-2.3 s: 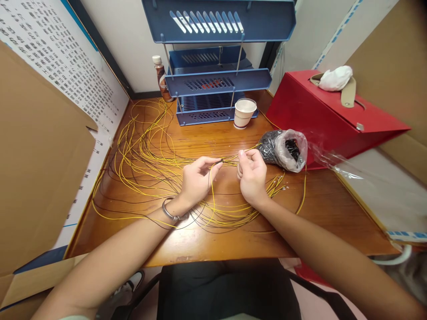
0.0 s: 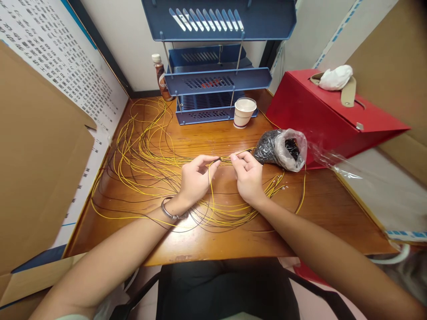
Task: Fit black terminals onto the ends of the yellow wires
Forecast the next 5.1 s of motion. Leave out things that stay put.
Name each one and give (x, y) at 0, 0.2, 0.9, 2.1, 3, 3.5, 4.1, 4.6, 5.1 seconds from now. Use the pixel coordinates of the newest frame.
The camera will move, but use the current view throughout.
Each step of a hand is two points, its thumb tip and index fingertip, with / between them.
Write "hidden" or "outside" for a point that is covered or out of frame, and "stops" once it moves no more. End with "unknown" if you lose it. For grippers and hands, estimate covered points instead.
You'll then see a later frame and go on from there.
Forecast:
right hand: (230, 154)/(232, 161) (229, 154)/(231, 161) (225, 158)/(227, 164) (223, 159)/(227, 162) (228, 156)/(231, 161) (223, 159)/(226, 164) (222, 159)/(227, 165) (229, 156)/(234, 161) (225, 157)/(230, 162)

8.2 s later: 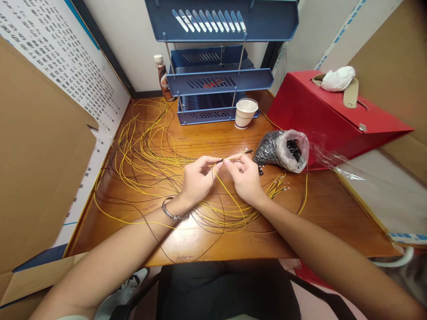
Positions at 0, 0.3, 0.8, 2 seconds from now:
right hand: (223, 160)/(227, 163) (231, 157)/(234, 160) stops

